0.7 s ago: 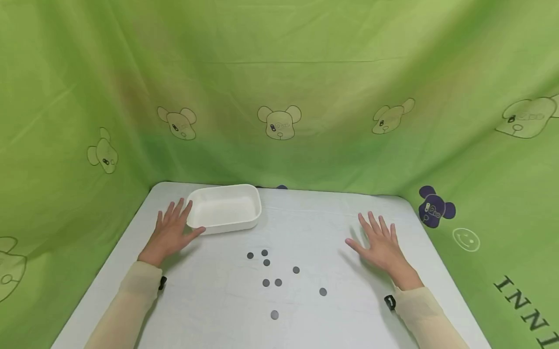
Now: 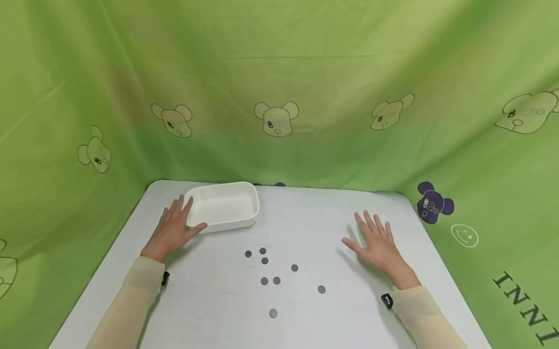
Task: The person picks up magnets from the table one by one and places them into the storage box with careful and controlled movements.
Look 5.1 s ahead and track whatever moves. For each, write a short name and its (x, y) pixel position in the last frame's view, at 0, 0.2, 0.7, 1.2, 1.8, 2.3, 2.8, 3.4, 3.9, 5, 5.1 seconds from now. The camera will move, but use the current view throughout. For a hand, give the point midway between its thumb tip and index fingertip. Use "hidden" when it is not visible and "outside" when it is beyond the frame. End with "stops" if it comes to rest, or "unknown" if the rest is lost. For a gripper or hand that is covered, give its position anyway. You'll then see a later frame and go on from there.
white storage box: (222, 206) (222, 206) (222, 205) (232, 204) hidden hidden hidden (275, 205) stops
round gray magnet: (321, 289) (321, 289) (321, 289) (321, 289) (321, 289) (321, 289) (321, 289) (321, 289) (321, 289) (308, 262) (307, 249)

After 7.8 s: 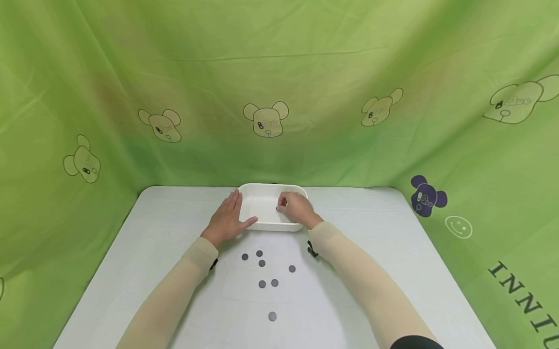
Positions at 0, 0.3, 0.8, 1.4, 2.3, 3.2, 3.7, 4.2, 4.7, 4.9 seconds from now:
right hand: (293, 208) (294, 208) (295, 207) (293, 205) (303, 234) (305, 267) stops

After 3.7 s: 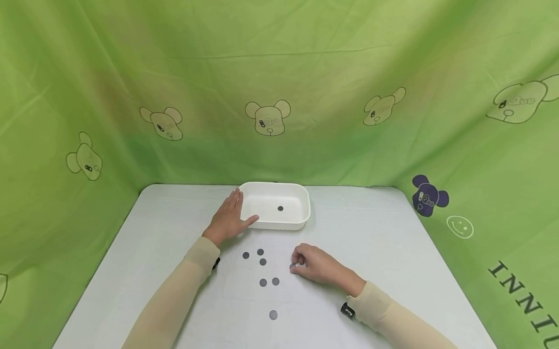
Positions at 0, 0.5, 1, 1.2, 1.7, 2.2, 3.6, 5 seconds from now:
round gray magnet: (293, 267) (290, 267) (290, 268) (289, 268) (288, 249) (287, 223) (284, 210) (284, 214)
right hand: (307, 267) (305, 268) (304, 268) (304, 267) (304, 250) (303, 223) (299, 211) (299, 212)

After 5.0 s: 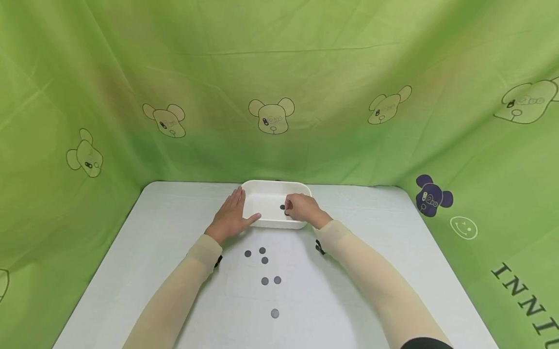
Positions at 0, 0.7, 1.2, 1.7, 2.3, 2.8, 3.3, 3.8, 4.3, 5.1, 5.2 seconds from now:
right hand: (302, 211) (302, 209) (301, 207) (301, 209) (305, 222) (302, 244) (298, 261) (295, 271) (293, 277) (291, 282) (291, 282)

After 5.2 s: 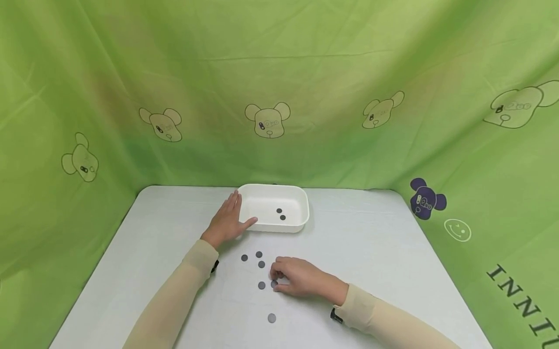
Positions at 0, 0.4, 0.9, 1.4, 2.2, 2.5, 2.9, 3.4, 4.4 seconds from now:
round gray magnet: (274, 284) (274, 284) (274, 285) (275, 287) (278, 262) (281, 248) (283, 234) (281, 220) (276, 213)
right hand: (288, 285) (288, 285) (289, 286) (289, 287) (295, 262) (297, 247) (300, 234) (298, 220) (292, 213)

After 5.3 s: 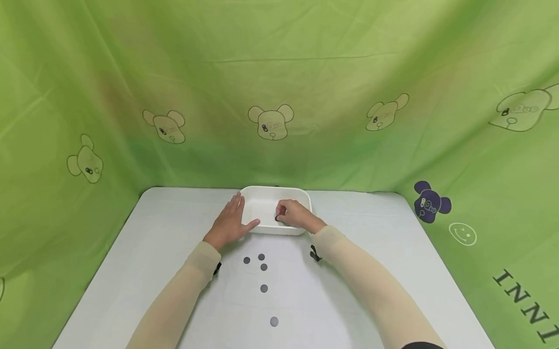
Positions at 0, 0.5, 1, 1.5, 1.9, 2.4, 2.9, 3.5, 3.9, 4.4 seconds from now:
right hand: (293, 218) (293, 217) (293, 215) (293, 205) (305, 197) (316, 201) (315, 206) (314, 207) unknown

